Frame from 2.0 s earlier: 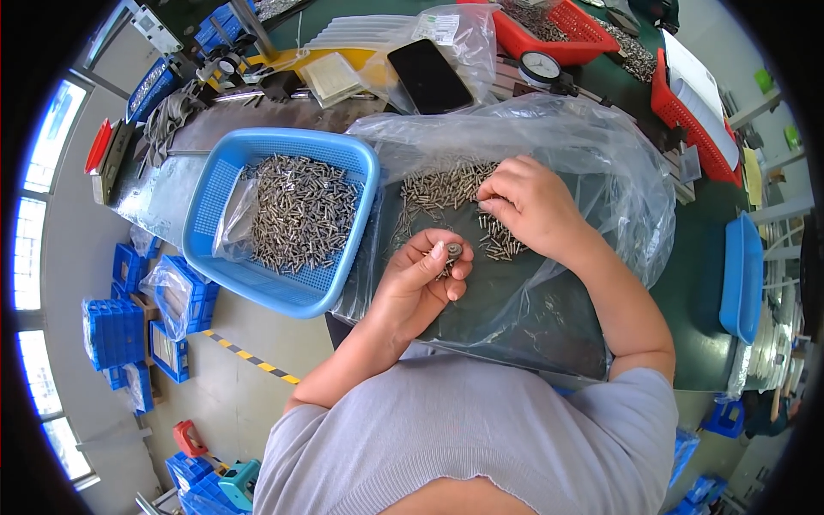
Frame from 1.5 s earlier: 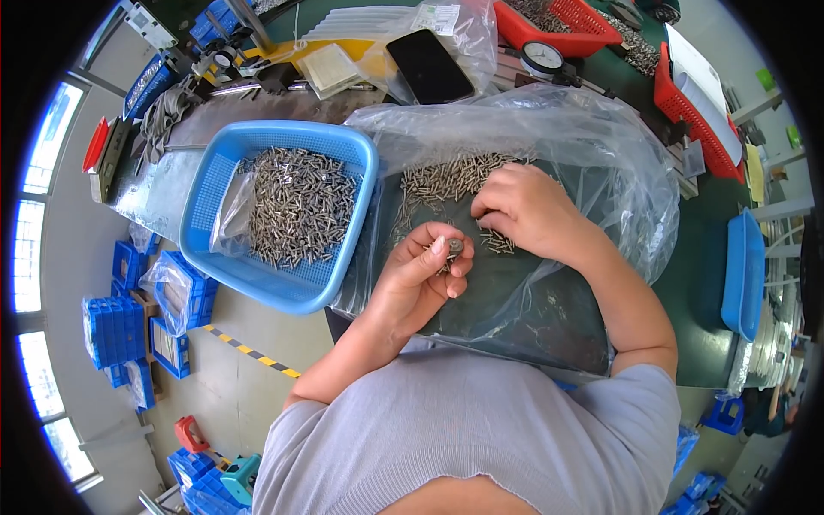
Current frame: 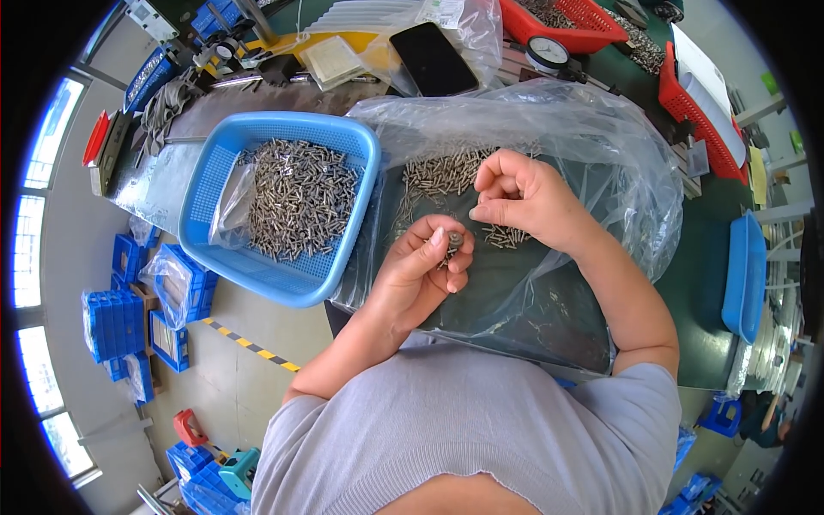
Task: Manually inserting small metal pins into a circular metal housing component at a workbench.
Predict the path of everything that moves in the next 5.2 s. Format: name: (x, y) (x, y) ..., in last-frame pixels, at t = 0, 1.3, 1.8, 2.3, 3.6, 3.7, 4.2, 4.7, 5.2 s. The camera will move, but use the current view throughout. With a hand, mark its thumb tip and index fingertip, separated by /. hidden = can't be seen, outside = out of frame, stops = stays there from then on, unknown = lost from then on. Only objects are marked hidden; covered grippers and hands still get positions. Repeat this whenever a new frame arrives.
small metal pin: hidden hidden (477, 207) (465, 226) hidden hidden hidden hidden hidden
right hand: (480, 208)/(481, 197) (465, 249)/(466, 231) (494, 206)/(489, 194) (476, 225)/(479, 220) (490, 219)/(495, 205) (486, 214)/(490, 204) (468, 226)/(471, 221) (466, 238)/(460, 228) (471, 243)/(473, 230)

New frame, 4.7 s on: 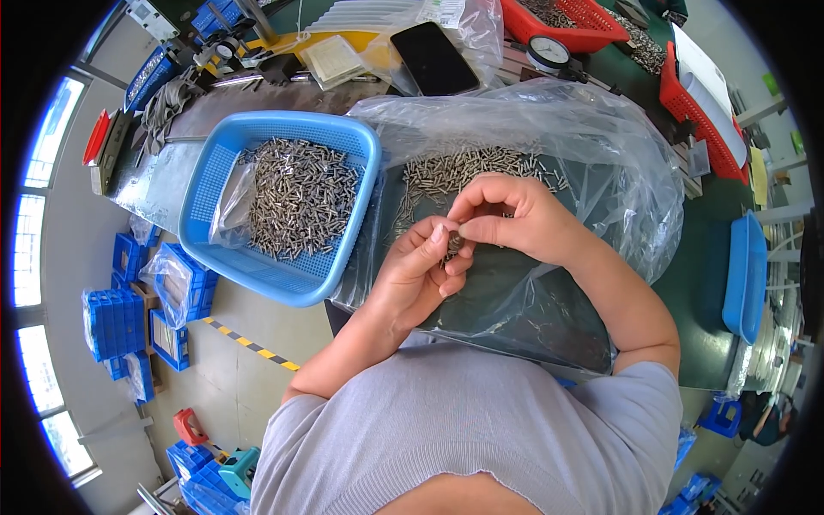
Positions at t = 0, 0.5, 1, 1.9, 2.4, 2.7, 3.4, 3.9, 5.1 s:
handful of small metal pins: (447, 256) (447, 256) (437, 238) (445, 251) (448, 252) (448, 254) (444, 251) (452, 254) (451, 258)
right hand: (466, 238)/(461, 227) (472, 243)/(474, 229) (477, 230)/(482, 220) (495, 208)/(494, 199) (471, 229)/(480, 215) (469, 234)/(477, 221) (471, 239)/(460, 223) (470, 235)/(473, 221) (468, 232)/(475, 230)

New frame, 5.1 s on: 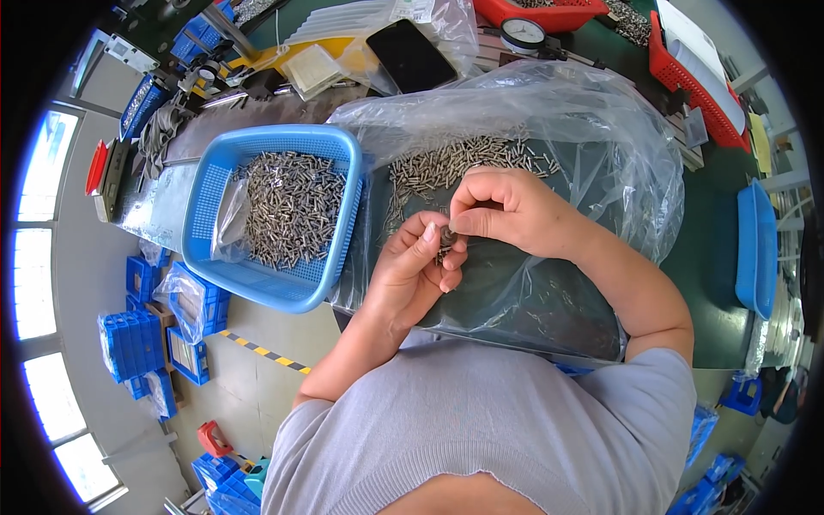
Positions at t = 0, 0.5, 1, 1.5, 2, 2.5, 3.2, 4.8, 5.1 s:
small circular metal housing: (447, 236) (445, 241) (441, 228) (442, 229) (443, 231) (442, 233) (434, 212) hidden hidden
handful of small metal pins: (442, 254) (444, 256) (438, 248) (437, 249) (439, 250) (441, 249) (430, 234) hidden hidden
left hand: (429, 225)/(448, 223) (427, 223)/(444, 226) (423, 220)/(444, 218) (424, 225)/(446, 216) (423, 225)/(445, 220) (427, 222)/(442, 227) (415, 207)/(434, 202) (222, 149)/(232, 157) (310, 50)/(331, 64)
right hand: (456, 225)/(464, 223) (450, 234)/(457, 225) (465, 215)/(467, 210) (483, 190)/(481, 186) (458, 221)/(462, 217) (452, 228)/(452, 212) (454, 176)/(456, 176) (428, 171)/(434, 167) (437, 162)/(444, 162)

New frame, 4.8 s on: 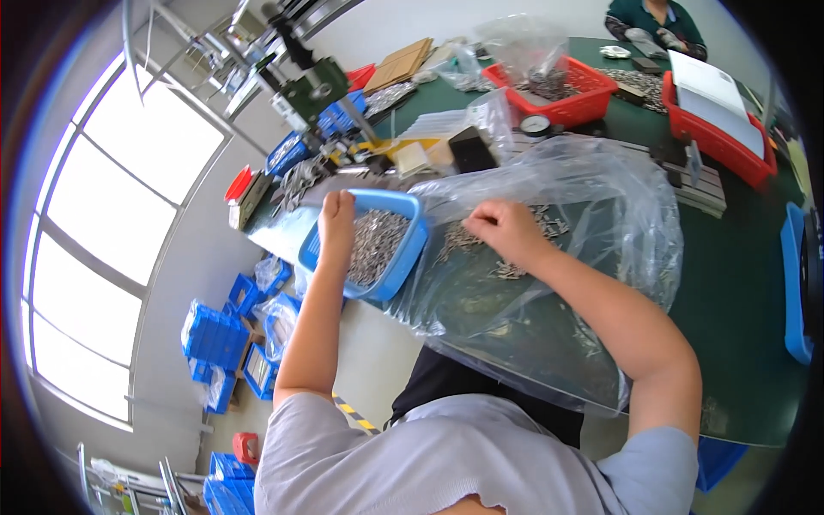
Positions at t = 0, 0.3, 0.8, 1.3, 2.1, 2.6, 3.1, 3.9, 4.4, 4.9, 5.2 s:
small circular metal housing: hidden hidden (474, 203) (488, 268) (483, 278) (481, 278) (473, 267) (473, 264) (475, 265) (474, 271) (467, 264)
small metal pin: hidden hidden hidden hidden hidden hidden (501, 255) (478, 245) (474, 261) hidden hidden
left hand: (347, 193)/(352, 201) (397, 141)/(411, 152) (464, 191)/(478, 194) (477, 261)/(493, 261) (474, 269)/(493, 273) (473, 269)/(490, 274) (462, 263)/(476, 258) (463, 259)/(477, 257) (464, 260)/(479, 259) (463, 262)/(481, 267) (456, 258)/(476, 258)
right hand: (468, 226)/(476, 227) (475, 221)/(484, 225) (487, 220)/(495, 223) (506, 220)/(514, 220) (522, 232)/(515, 221) (507, 245)/(498, 215) (509, 260)/(507, 248) (485, 245)/(484, 244) (480, 261)/(481, 258) (481, 276)/(482, 263) (482, 267)/(482, 257)

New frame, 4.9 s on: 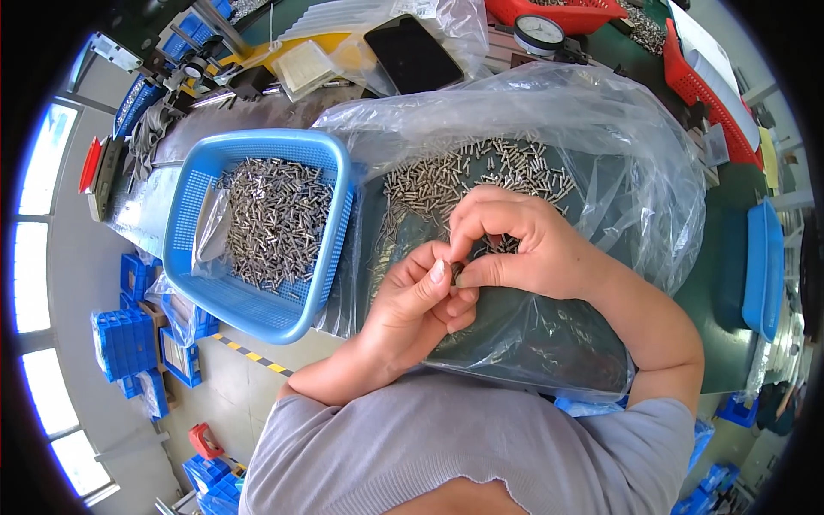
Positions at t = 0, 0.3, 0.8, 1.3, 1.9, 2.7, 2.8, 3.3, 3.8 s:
small circular metal housing: (456, 272) (441, 259) (427, 262) (437, 261) (445, 260) (447, 264) (450, 260) (436, 255) (441, 258)
left hand: (438, 262)/(461, 260) (418, 249)/(448, 243) (400, 253)/(433, 242) (413, 255)/(437, 242) (421, 249)/(445, 238) (429, 255)/(454, 252) (426, 252)/(454, 248) (412, 243)/(445, 238) (414, 248)/(443, 241)
right hand: (467, 278)/(467, 257) (468, 263)/(468, 249) (466, 245)/(457, 232) (473, 247)/(478, 240) (467, 248)/(461, 246) (467, 263)/(464, 245) (468, 261)/(468, 243) (484, 230)/(483, 215) (475, 235)/(481, 227)

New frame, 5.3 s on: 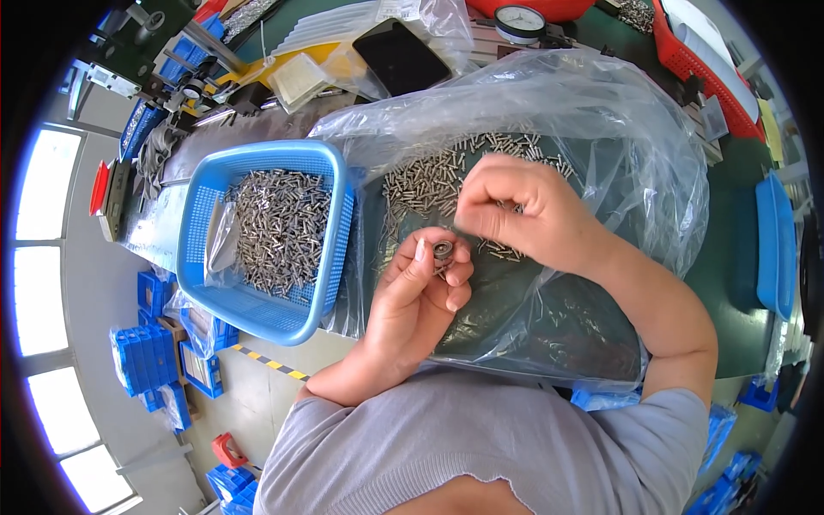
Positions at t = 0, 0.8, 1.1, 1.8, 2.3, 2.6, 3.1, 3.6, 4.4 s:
small metal pin: hidden (459, 233) (447, 250) (440, 250) hidden hidden hidden hidden hidden
left hand: (416, 244)/(446, 234) (425, 249)/(447, 241) (425, 248)/(447, 239) (419, 247)/(443, 240) (418, 245)/(441, 242) (429, 248)/(457, 253) (419, 244)/(444, 239) stops
right hand: (468, 227)/(477, 222) (472, 233)/(480, 216) (465, 247)/(473, 234) (461, 253)/(456, 240) (462, 256)/(456, 246) (464, 260)/(453, 245) (472, 248)/(472, 236) (495, 228)/(491, 219) (469, 248)/(473, 234)

